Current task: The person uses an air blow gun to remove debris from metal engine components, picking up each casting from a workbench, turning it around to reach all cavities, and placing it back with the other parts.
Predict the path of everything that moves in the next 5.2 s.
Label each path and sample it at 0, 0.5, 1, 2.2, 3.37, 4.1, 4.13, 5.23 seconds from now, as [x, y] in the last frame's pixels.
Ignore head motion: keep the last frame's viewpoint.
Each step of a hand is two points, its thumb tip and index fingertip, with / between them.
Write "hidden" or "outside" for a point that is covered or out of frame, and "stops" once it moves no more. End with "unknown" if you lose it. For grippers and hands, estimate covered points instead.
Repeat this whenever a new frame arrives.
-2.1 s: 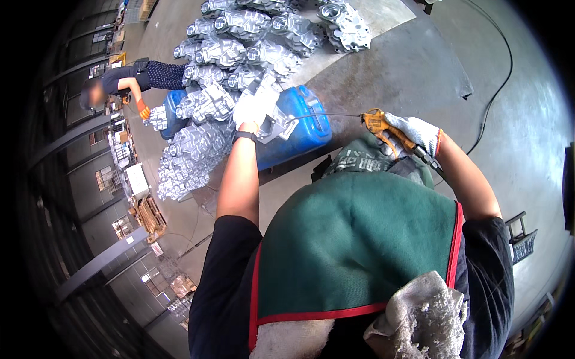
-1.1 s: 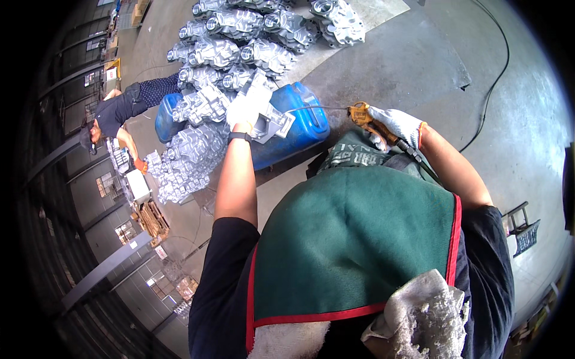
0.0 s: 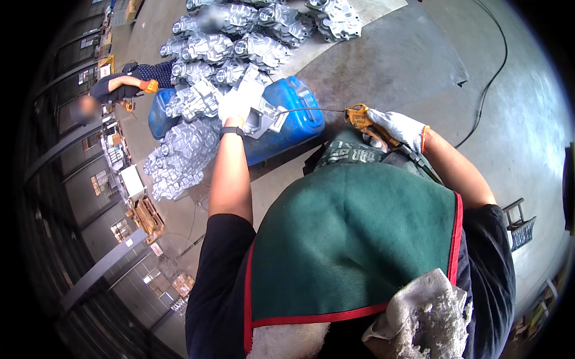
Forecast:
silver metal engine casting: [255, 103] [258, 102] [288, 98] [292, 84] [282, 85] [282, 100] [282, 100] [280, 107]
orange air blow gun: [367, 123] [379, 109] [372, 114] [370, 99] [363, 88] [391, 90] [395, 92] [350, 125]
left hand: [246, 97]/[240, 99] [254, 95]/[248, 99] [295, 130]/[294, 132] [293, 101]/[302, 90] [282, 110]/[282, 107] [293, 130]/[293, 130] [294, 133]/[294, 132] [294, 138]/[297, 135]
right hand: [370, 108]/[366, 128] [381, 98]/[372, 116] [375, 100]/[364, 119] [373, 101]/[382, 125] [365, 100]/[378, 111] [396, 88]/[397, 108] [400, 90]/[400, 109] [355, 126]/[374, 132]

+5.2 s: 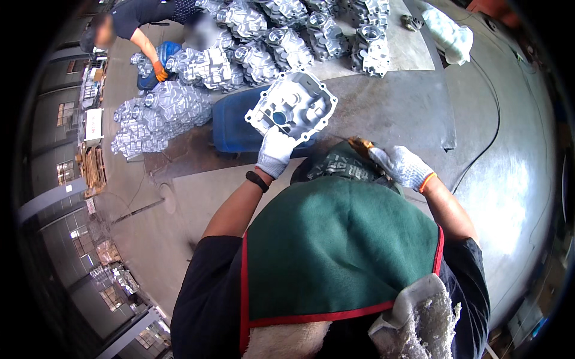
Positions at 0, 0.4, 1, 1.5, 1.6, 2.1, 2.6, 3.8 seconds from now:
silver metal engine casting: [293, 107] [296, 106] [250, 104] [245, 103] [249, 99] [258, 89] [252, 100] [254, 112]
orange air blow gun: [365, 149] [345, 133] [371, 95] [272, 105] [278, 92] [354, 81] [358, 97] [311, 88]
left hand: [294, 140]/[296, 139] [298, 140]/[296, 140] [280, 127]/[265, 115] [276, 115]/[264, 112] [280, 110]/[268, 107] [283, 103]/[275, 98] [277, 124]/[267, 119] [223, 122]/[214, 124]
right hand: [372, 151]/[380, 162] [348, 134]/[360, 142] [378, 103]/[388, 107] [273, 113]/[289, 103] [283, 101]/[301, 93] [353, 87]/[372, 91] [354, 90]/[376, 111] [310, 88]/[331, 102]

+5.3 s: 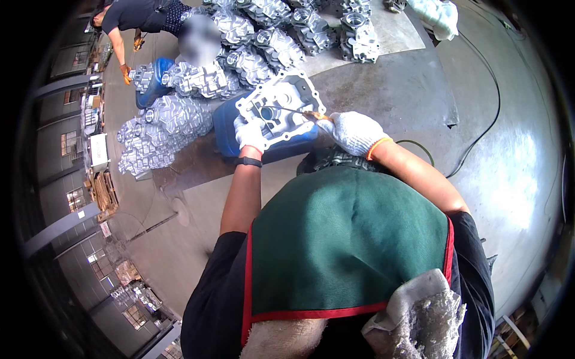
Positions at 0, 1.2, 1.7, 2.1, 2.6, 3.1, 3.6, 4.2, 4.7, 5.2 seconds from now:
silver metal engine casting: [281, 107] [288, 98] [294, 105] [271, 98] [270, 102] [268, 94] [267, 90] [254, 88] [262, 91] [276, 94]
orange air blow gun: [320, 120] [396, 112] [380, 99] [347, 106] [322, 118] [349, 73] [343, 98] [332, 97] [343, 94] [376, 86]
left hand: [260, 121]/[251, 111] [281, 96]/[265, 92] [269, 100]/[268, 92] [258, 111]/[255, 103] [254, 121]/[252, 116] [254, 109]/[253, 103] [265, 108]/[261, 103] [253, 94]/[251, 91] [251, 103]/[251, 97] [261, 99]/[261, 96]
right hand: [323, 123]/[339, 129] [402, 106]/[410, 131] [383, 108]/[397, 115] [352, 108]/[364, 125] [325, 119]/[342, 131] [351, 80]/[369, 87] [344, 96]/[356, 112] [332, 96]/[348, 103] [344, 94]/[359, 109] [375, 81]/[381, 106]

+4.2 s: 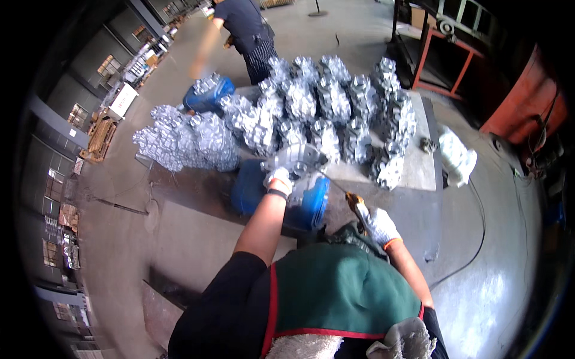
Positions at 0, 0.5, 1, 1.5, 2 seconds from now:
silver metal engine casting: [295, 163] [298, 169] [309, 179] [306, 170] [305, 166]
orange air blow gun: [357, 206] [365, 208] [390, 212] [390, 218] [372, 201]
left hand: [292, 167]/[291, 164] [285, 173]/[286, 168] [296, 176]/[296, 173] [302, 176]/[293, 163] [317, 182]/[305, 177]
right hand: [358, 206]/[364, 216] [367, 209]/[370, 223] [392, 209]/[386, 228] [396, 216]/[386, 232] [374, 198]/[378, 215]

